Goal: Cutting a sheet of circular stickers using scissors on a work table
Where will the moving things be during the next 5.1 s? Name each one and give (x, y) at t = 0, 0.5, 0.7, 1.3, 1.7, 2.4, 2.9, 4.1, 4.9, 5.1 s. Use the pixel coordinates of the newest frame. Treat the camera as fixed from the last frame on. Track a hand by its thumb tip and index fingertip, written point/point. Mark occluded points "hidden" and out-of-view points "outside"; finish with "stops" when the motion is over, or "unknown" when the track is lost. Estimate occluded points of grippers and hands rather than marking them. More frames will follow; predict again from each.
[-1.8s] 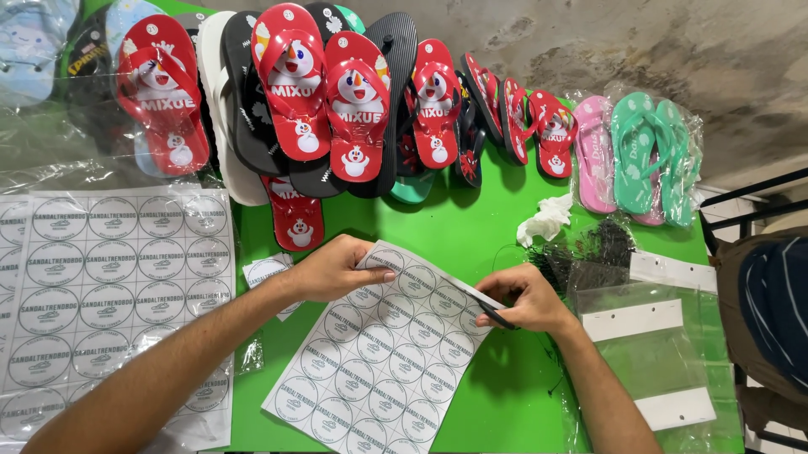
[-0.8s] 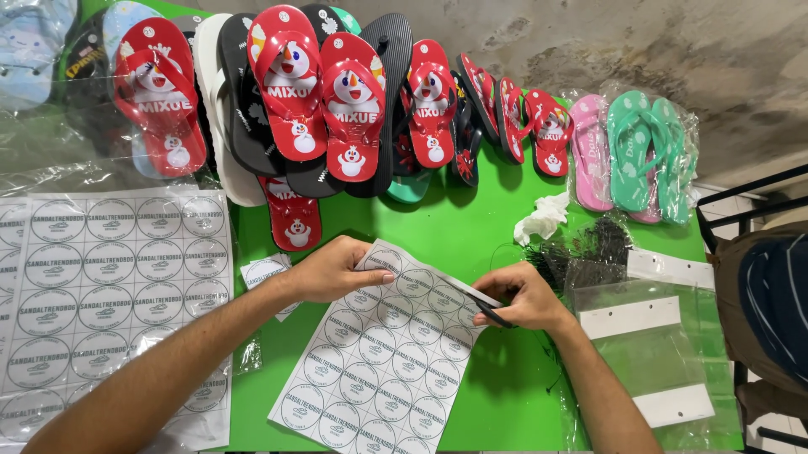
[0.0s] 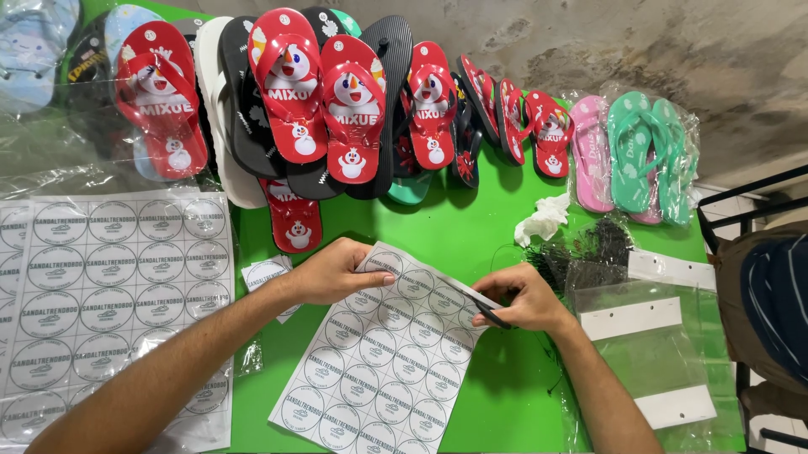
left hand: (392, 279)/(376, 289) (392, 280)/(377, 288) (393, 277)/(378, 285) (396, 279)/(401, 280) (394, 283)/(405, 278) (394, 281)/(401, 280) (393, 282)/(390, 287) (396, 280)/(397, 284) (396, 279)/(392, 285) (394, 279)/(389, 285)

